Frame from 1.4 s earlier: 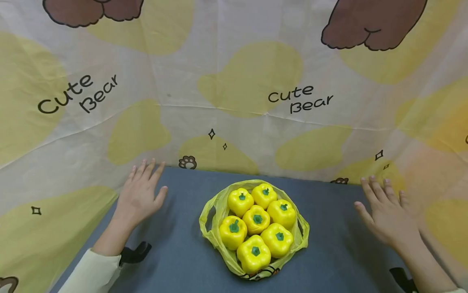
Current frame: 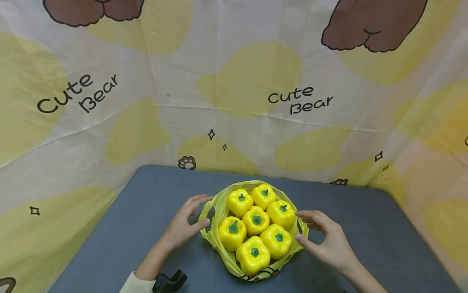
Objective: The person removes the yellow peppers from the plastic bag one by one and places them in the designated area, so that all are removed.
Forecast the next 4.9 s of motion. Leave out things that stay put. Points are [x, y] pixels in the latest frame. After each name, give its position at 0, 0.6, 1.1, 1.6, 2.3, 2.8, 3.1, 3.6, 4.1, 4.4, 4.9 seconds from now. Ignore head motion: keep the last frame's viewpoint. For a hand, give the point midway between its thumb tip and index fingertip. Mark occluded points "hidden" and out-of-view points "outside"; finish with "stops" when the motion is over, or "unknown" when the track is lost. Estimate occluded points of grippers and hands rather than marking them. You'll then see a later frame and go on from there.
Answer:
yellow bell pepper: [277, 241] [277, 241] [277, 240] [276, 240] [281, 232] [299, 211] [312, 200] [320, 200] stops
left hand: [208, 210] [217, 219] [219, 222] stops
right hand: [294, 225] [275, 239] [272, 241] [272, 241] [278, 232] [297, 209] [311, 198] [319, 195] stops

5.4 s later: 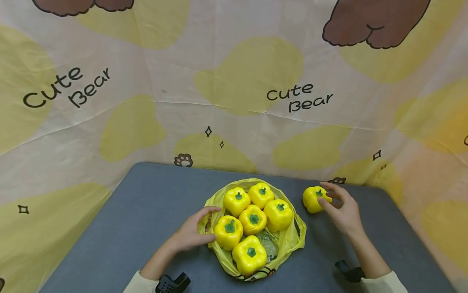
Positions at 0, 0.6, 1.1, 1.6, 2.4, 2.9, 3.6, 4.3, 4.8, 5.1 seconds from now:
yellow bell pepper: [279, 214] [279, 214] [279, 214] [278, 214] [277, 213] [279, 212] [304, 198] [342, 193] [353, 199] [351, 203]
right hand: [317, 192] [290, 198] [279, 204] [275, 206] [271, 209] [274, 207] [301, 191] [339, 185] [350, 191] [347, 196]

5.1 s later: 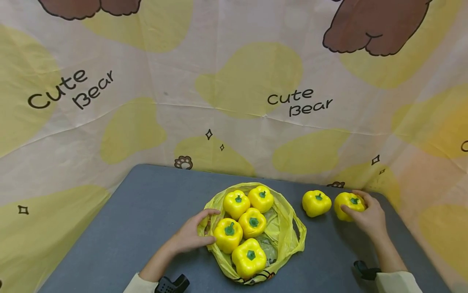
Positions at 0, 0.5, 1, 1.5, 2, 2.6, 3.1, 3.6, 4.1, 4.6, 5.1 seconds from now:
right hand: [346, 199] [343, 202] [343, 201] [346, 197] [331, 202] [304, 212] [275, 229] [252, 249] [246, 255] [244, 255] [249, 251]

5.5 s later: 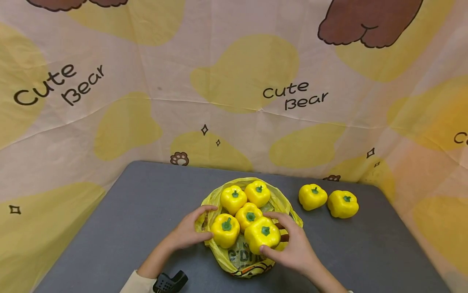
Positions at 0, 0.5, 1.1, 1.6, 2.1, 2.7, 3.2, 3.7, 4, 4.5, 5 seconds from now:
yellow bell pepper: [263, 235] [279, 222] [304, 214] [316, 217] stops
right hand: [259, 232] [276, 217] [302, 210] [315, 213] [314, 214] [314, 213] [317, 211] [313, 203] [304, 203] [282, 208] [264, 212]

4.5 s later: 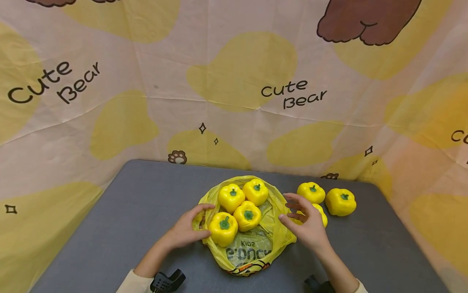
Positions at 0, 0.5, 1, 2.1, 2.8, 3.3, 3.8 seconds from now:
yellow bell pepper: [247, 216] [247, 216] [247, 216] [247, 216] [249, 217] [253, 217] [264, 213]
right hand: [280, 206] [262, 210] [248, 215] [245, 216] [247, 216] [251, 215] [262, 210]

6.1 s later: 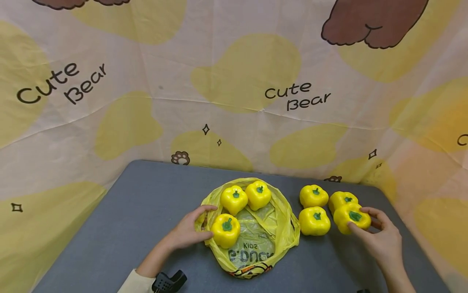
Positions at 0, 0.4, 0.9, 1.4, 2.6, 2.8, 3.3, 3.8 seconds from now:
yellow bell pepper: [352, 219] [347, 222] [342, 225] [339, 225] stops
right hand: [352, 217] [349, 220] [343, 221] [339, 221] [339, 217] [336, 215] [309, 212] [276, 212]

